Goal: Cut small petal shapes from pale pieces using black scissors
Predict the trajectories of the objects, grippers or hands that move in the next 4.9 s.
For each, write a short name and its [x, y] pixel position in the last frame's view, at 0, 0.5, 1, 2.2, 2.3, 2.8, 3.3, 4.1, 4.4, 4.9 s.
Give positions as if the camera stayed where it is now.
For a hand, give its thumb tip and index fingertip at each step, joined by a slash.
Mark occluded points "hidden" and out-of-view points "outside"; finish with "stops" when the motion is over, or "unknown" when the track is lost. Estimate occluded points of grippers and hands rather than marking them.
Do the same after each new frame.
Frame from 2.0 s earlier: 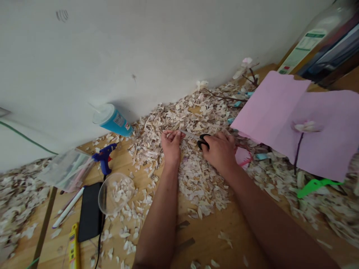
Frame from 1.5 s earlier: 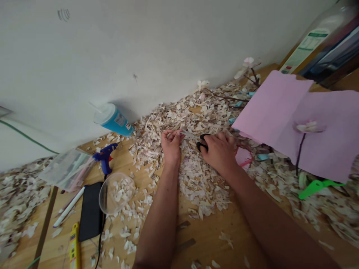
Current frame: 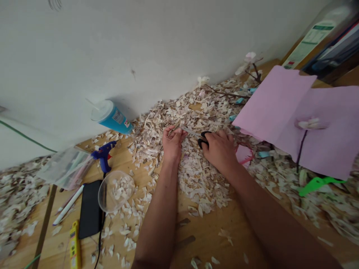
small black-handled scissors: [200, 137] [200, 137] [203, 134] [203, 135] [202, 134] [213, 121] [219, 121] [215, 117] [218, 117] [205, 124]
small pale husk piece: hidden hidden hidden hidden hidden hidden hidden [176, 92] [189, 121] [186, 128]
left hand: [181, 129]/[174, 128] [178, 127]/[173, 127] [176, 127]/[174, 127] [177, 128]/[175, 126] [178, 128]/[175, 125] [185, 131]/[183, 123] [173, 101]/[172, 98] [178, 96]/[176, 93] [191, 115]/[186, 117] [186, 126]/[183, 128]
right hand: [204, 143]/[205, 140] [204, 142]/[205, 140] [206, 140]/[208, 138] [206, 140]/[207, 139] [207, 139]/[207, 138] [212, 127]/[212, 126] [217, 124]/[216, 123] [215, 124]/[214, 124] [215, 122]/[212, 120] [205, 128]/[201, 123]

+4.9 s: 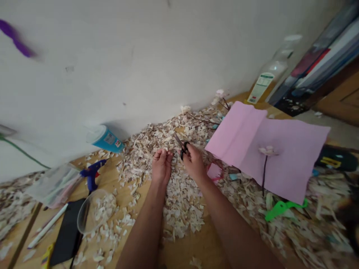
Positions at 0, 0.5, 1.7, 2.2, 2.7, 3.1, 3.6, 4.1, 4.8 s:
small black-handled scissors: [183, 147] [174, 158] [175, 156] [176, 152] [175, 153] [182, 144] [189, 143] [190, 145] [194, 144]
small pale husk piece: [166, 151] [159, 153] [160, 151] [162, 150] [163, 150] hidden hidden hidden hidden
left hand: [165, 150]/[164, 151] [159, 151]/[159, 152] [161, 150]/[162, 151] [161, 149]/[161, 149] [163, 149]/[162, 148] [159, 139]/[153, 130] [183, 129]/[182, 120] [207, 120]/[208, 110] [186, 102]/[185, 96]
right hand: [183, 151]/[180, 146] [176, 162]/[176, 156] [178, 160]/[177, 156] [179, 156]/[179, 152] [178, 158]/[178, 157] [183, 150]/[187, 143] [190, 148]/[189, 136] [190, 150]/[189, 140] [193, 149]/[194, 137]

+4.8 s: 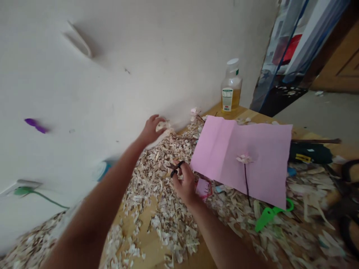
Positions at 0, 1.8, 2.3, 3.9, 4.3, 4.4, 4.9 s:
small black-handled scissors: [176, 168] [195, 164] [194, 165] hidden hidden hidden hidden
pale pinkish husk piece: hidden hidden hidden hidden hidden [136, 189] outside
left hand: [166, 130]/[166, 125] [136, 159]/[136, 155] [160, 218]/[154, 198] [146, 178]/[147, 175] [141, 179]/[142, 177] [134, 187]/[140, 184] outside
right hand: [176, 172]/[174, 162] [188, 166]/[188, 161] [188, 167]/[188, 161] unknown

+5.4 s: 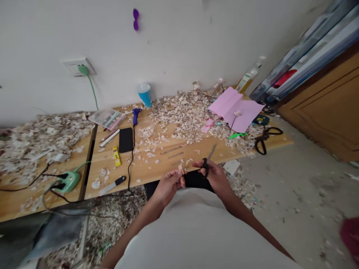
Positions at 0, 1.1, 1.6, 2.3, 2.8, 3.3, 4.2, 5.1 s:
small black-handled scissors: [207, 161] [210, 146] [205, 149] [208, 148] [202, 150] [201, 156] [224, 160] [212, 162]
pale pinkish husk piece: [180, 170] [202, 152] [202, 151] [199, 149] [199, 150] [197, 152] [200, 147] [207, 145]
left hand: [181, 171]/[186, 175] [200, 150]/[199, 156] [204, 150]/[201, 152] [200, 147]/[195, 148] [199, 147]/[196, 148] [203, 151]/[197, 149] [201, 146]/[198, 149] [212, 145]/[205, 147]
right hand: [199, 171]/[198, 165] [203, 153]/[201, 148] [204, 155]/[201, 151] [201, 154]/[200, 148] [200, 157]/[199, 150] [207, 160]/[201, 155] [221, 167]/[224, 165] [210, 168]/[213, 169]

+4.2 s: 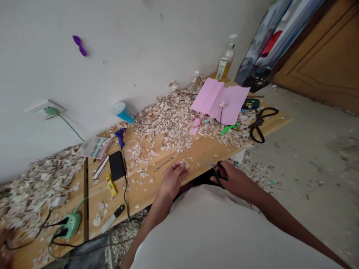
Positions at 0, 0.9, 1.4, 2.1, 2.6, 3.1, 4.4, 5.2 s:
small black-handled scissors: [217, 169] [204, 174] [204, 173] [211, 167] [203, 174] [203, 174] [203, 173] [203, 171]
left hand: [185, 165]/[184, 166] [195, 162]/[190, 163] [195, 161]/[192, 163] [193, 162]/[188, 162] [194, 163]/[186, 158] [193, 165]/[186, 159] [194, 161]/[189, 160] [195, 162]/[186, 155]
right hand: [215, 178]/[218, 174] [203, 183]/[207, 182] [203, 180]/[204, 181] [209, 173]/[209, 176] [203, 182]/[206, 182] [204, 181]/[204, 183] [203, 179]/[201, 179] [204, 177]/[207, 179]

